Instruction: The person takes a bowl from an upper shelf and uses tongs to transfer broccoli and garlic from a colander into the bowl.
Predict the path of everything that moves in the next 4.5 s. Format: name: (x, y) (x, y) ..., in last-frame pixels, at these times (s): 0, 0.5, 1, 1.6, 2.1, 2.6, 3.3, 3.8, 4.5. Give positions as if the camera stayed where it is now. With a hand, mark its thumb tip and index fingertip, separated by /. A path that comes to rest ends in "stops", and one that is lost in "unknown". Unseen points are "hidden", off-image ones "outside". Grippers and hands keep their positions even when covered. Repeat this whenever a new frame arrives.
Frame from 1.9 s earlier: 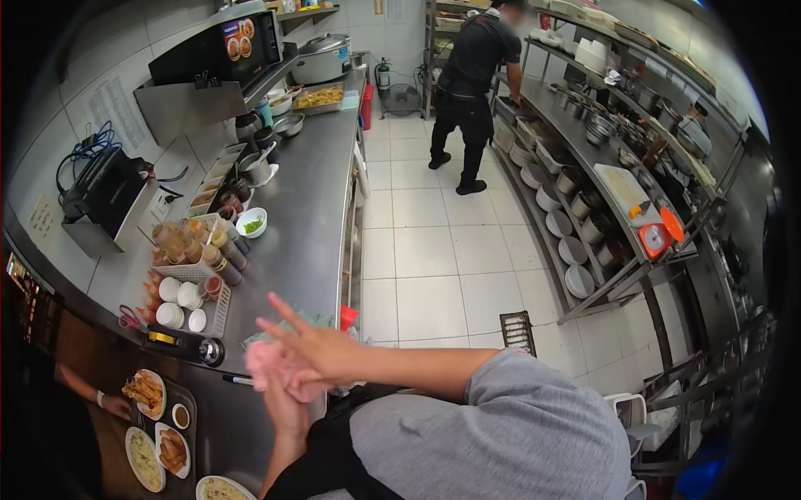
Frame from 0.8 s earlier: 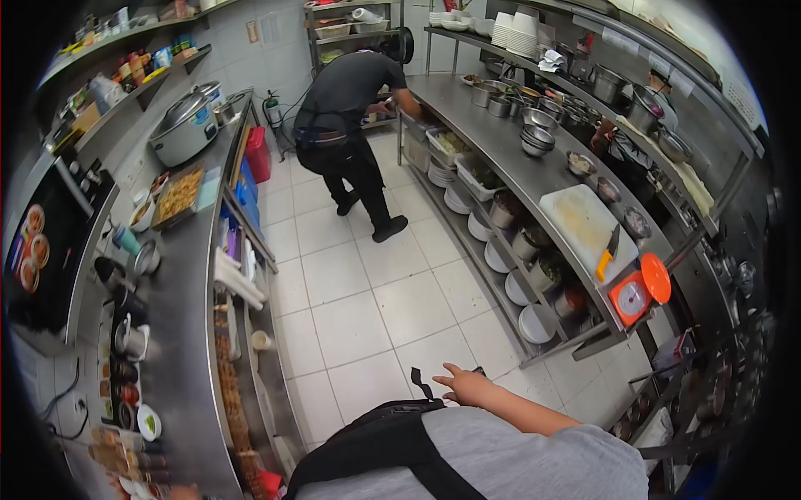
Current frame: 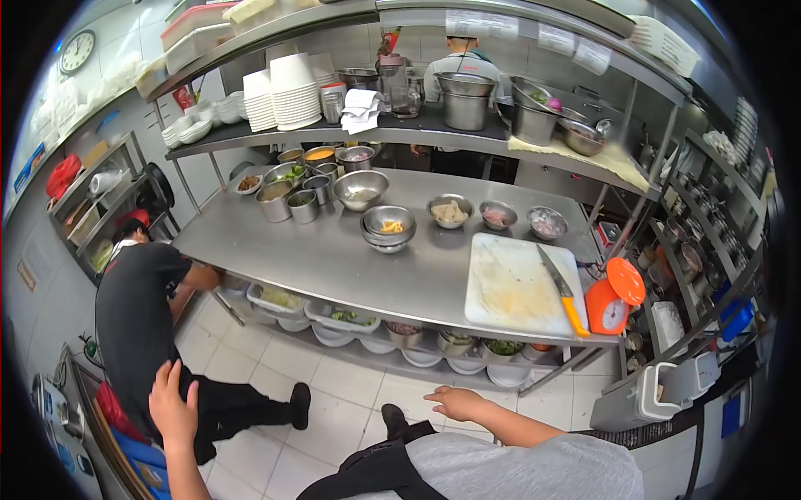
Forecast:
white square bowl: hidden hidden (176, 128) (168, 135) (161, 142) (193, 175) (266, 232) (275, 244) (275, 244)
steel colander of broccoli: (285, 174) (285, 174) (285, 174) (280, 175) (258, 176) (244, 190) (245, 194) (245, 194) (242, 201)
metal tongs: hidden hidden hidden hidden hidden hidden hidden (335, 164) (263, 221)
left hand: (192, 388)/(176, 364) (202, 203)/(198, 203) (198, 130)/(194, 123) (188, 120)/(185, 118) (155, 142)/(153, 143) (188, 182)/(186, 184) (250, 242)/(250, 240) (228, 205)/(223, 209) (240, 217)/(239, 219)
right hand: (434, 410)/(425, 397) (354, 287)/(349, 280) (300, 223)/(298, 223) (268, 183)/(273, 183) (253, 189)/(254, 190) (257, 196)/(258, 198) (321, 153)/(324, 150) (338, 169)/(340, 172) (261, 237)/(262, 232)

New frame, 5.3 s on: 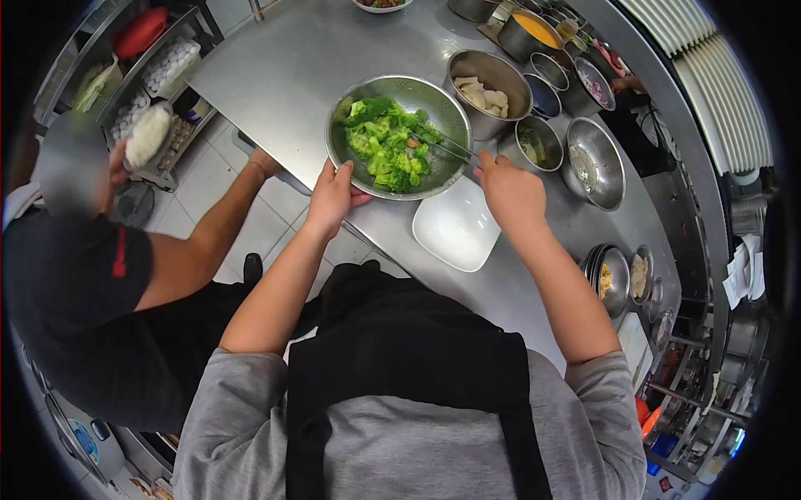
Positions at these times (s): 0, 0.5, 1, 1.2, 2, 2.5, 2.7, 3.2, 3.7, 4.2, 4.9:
white square bowl: (457, 226) (457, 226) (457, 226) (457, 226) (461, 218) (465, 222) (466, 223) (467, 221) (457, 221) (441, 214) (474, 221)
metal tongs: (448, 147) (516, 230) (451, 137) (418, 112) (523, 254) (502, 235) (490, 225) (511, 238) (504, 219) (438, 161) (485, 280)
broccoli floret: hidden (481, 220) (458, 208) (458, 208) (458, 208) (458, 208) (449, 209) stops
broccoli floret: hidden hidden hidden hidden (488, 209) (487, 213) (487, 213) (483, 214) (468, 208) stops
left hand: (348, 161)/(353, 155) (316, 147)/(312, 135) (316, 144)/(315, 124) (316, 144)/(314, 124) (426, 221)/(422, 203) (419, 215)/(417, 203) (420, 217)/(416, 205) (420, 217)/(417, 201) (416, 217)/(422, 204) (376, 211)/(374, 226) (428, 223)/(429, 209)
right hand: (479, 172)/(489, 163) (541, 261)/(534, 263) (479, 167)/(490, 159) (442, 138)/(453, 129) (536, 283)/(544, 272) (519, 261)/(524, 247) (516, 256)/(519, 242) (533, 269)/(539, 258) (525, 255)/(532, 246) (463, 184)/(473, 187) (478, 317)/(483, 316)

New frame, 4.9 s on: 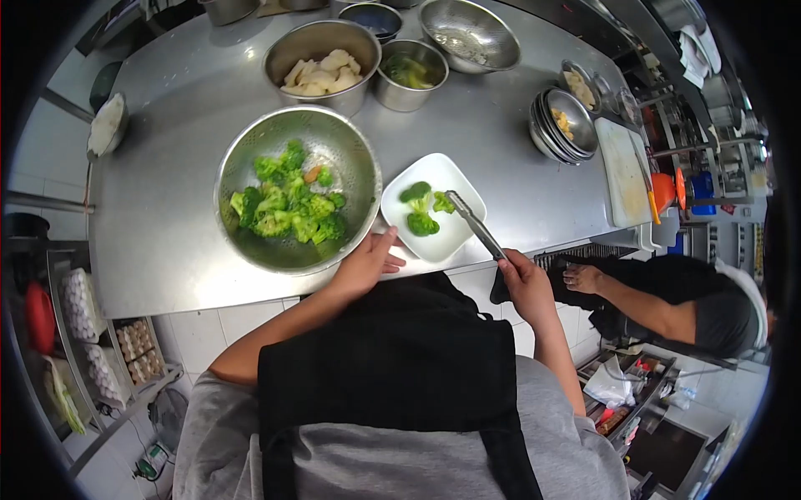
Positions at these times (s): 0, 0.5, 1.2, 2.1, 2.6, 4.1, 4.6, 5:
white square bowl: (433, 207) (440, 209) (438, 212) (433, 211) (429, 212) (408, 228) (419, 218) (435, 226)
metal tongs: (477, 226) (461, 213) (447, 213) (470, 238) (456, 199) (369, 214) (512, 198) (500, 193)
broccoli floret: hidden hidden hidden hidden (328, 228) (328, 228) (450, 196) (451, 204)
left hand: (391, 231)/(378, 213) (401, 226)/(389, 196) (394, 222)/(384, 198) (390, 221)/(384, 201) (388, 220)/(383, 201) (374, 243)/(384, 251) (400, 230)/(392, 207) (397, 224)/(395, 205)
right hand: (500, 262)/(501, 254) (495, 232)/(492, 214) (498, 220)/(487, 205) (506, 257)/(508, 260) (500, 215)/(501, 199) (410, 221)/(413, 202) (560, 216)/(559, 197) (535, 195)/(535, 186)

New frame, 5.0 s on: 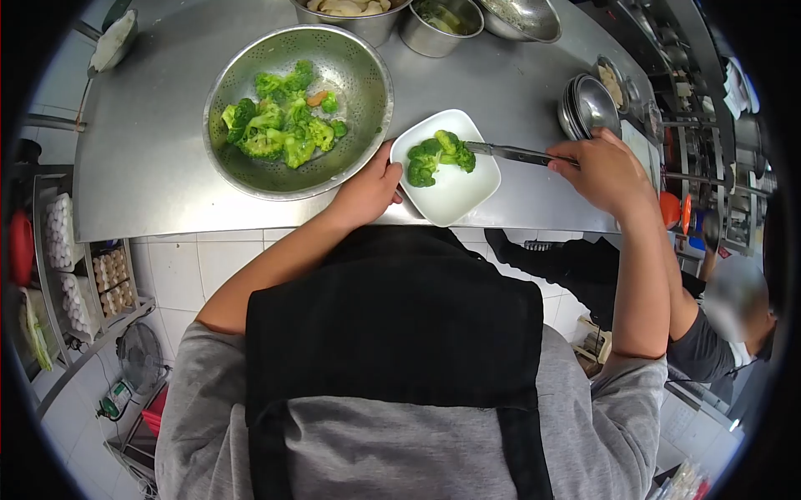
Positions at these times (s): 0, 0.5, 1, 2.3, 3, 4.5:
white square bowl: (446, 167) (433, 169) (418, 190) (430, 166) (447, 178) (437, 186)
metal tongs: (518, 154) (501, 113) (315, 133) (485, 129) (513, 200) (521, 205)
broccoli floret: (462, 156) (449, 171) stops
broccoli floret: hidden hidden hidden (409, 99) (432, 162) (432, 162)
broccoli floret: hidden hidden hidden (309, 144) (309, 144) (464, 206)
left hand: (400, 165)/(400, 146) (411, 177)/(390, 137) (403, 176)/(392, 145) (401, 169)/(400, 141) (407, 180)/(396, 156) (401, 175)/(407, 154)
right hand: (556, 165)/(557, 156) (554, 154)/(553, 134) (367, 139)/(376, 120) (532, 181)/(531, 165) (536, 240)/(542, 231) (563, 209)/(562, 205)

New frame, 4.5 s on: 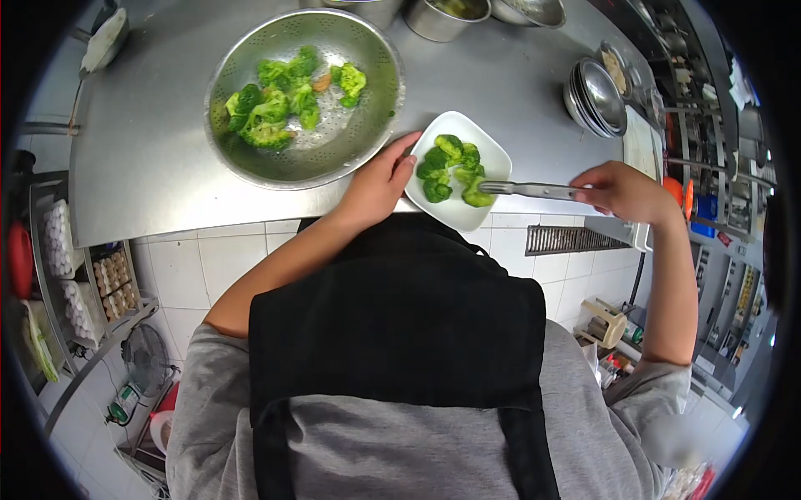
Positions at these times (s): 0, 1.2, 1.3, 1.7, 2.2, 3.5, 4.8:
white square bowl: (457, 171) (456, 173) (454, 175) (448, 194) (454, 184) (459, 170) (457, 169)
metal tongs: (536, 190) (519, 189) (504, 150) (308, 98) (327, 75) (506, 226) (506, 148)
broccoli floret: (477, 191) (448, 201) (445, 201) (445, 201) (445, 201) (445, 201) hidden
broccoli floret: hidden hidden hidden hidden hidden (270, 106) (436, 101)
left hand: (413, 161)/(417, 139) (413, 158)/(419, 142) (414, 157)/(417, 139) (409, 160)/(412, 144) (417, 173)/(414, 141) (422, 131)/(420, 124) (415, 147)/(419, 125)
right hand: (578, 194)/(575, 189) (566, 201)/(563, 188) (567, 177)/(559, 154) (358, 114)/(364, 92) (382, 104)/(384, 97) (542, 260)/(546, 238) (551, 190)/(539, 192)

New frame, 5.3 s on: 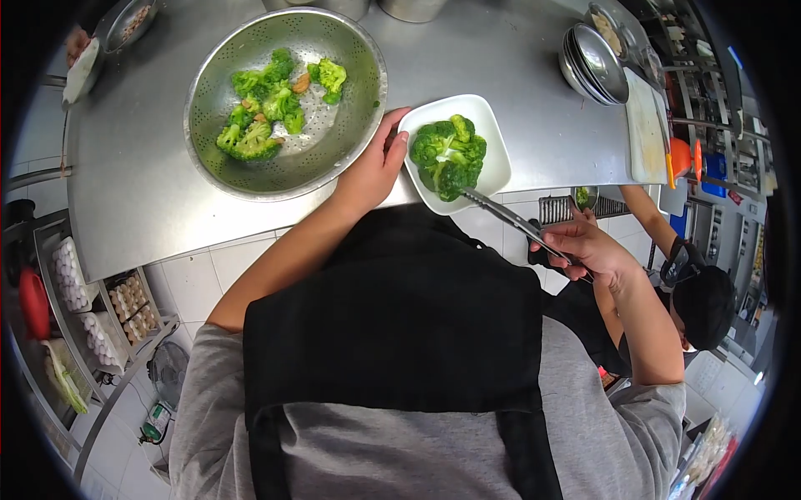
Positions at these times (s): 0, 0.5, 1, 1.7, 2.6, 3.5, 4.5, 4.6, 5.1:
white square bowl: (454, 154) (452, 154) (443, 192) (454, 156) stops
metal tongs: (516, 222) (543, 179) (314, 119) (405, 68) (476, 93) (492, 167) (520, 174) (519, 177) (505, 177)
broccoli floret: hidden hidden hidden (321, 48) (398, 52) (453, 164) stops
right hand: (544, 234)/(534, 248) (584, 211)/(573, 217) (371, 133)/(363, 104) (457, 113)/(450, 115) (519, 152)/(501, 153) (532, 200)/(535, 187) (556, 211)/(562, 190) (554, 212)/(559, 191) (546, 211)/(549, 189)

